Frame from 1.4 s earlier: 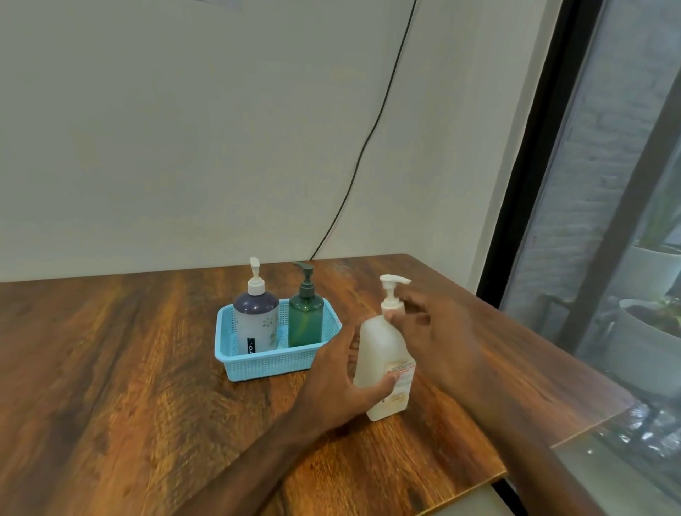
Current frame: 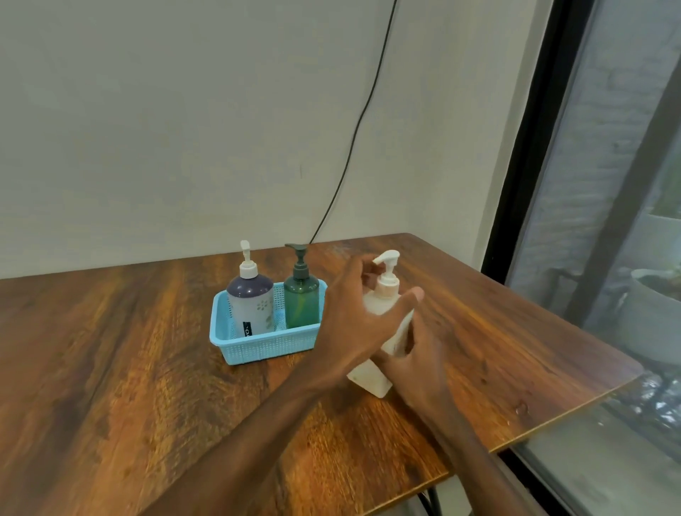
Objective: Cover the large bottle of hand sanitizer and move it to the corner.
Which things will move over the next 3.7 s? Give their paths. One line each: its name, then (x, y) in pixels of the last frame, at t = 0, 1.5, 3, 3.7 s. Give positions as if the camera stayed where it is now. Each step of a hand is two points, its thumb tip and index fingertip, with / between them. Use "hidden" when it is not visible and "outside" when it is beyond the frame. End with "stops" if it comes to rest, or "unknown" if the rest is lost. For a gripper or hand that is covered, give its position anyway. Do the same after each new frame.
left hand: (416, 289)/(387, 264) (417, 296)/(385, 260) (407, 293)/(404, 280) (279, 365)/(249, 322)
right hand: (358, 341)/(388, 303) (362, 344)/(394, 301) (381, 348)/(392, 315) (286, 380)/(300, 336)

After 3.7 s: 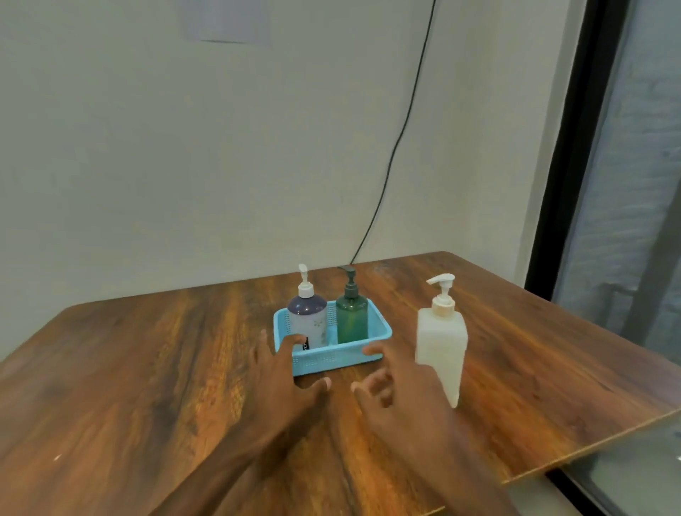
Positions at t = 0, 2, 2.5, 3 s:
large white pump bottle of hand sanitizer: (441, 346) (441, 346) (445, 268) (446, 239)
left hand: (337, 376)/(307, 337) (335, 331)/(330, 310) unknown
right hand: (349, 387)/(359, 348) (387, 370)/(398, 364) unknown

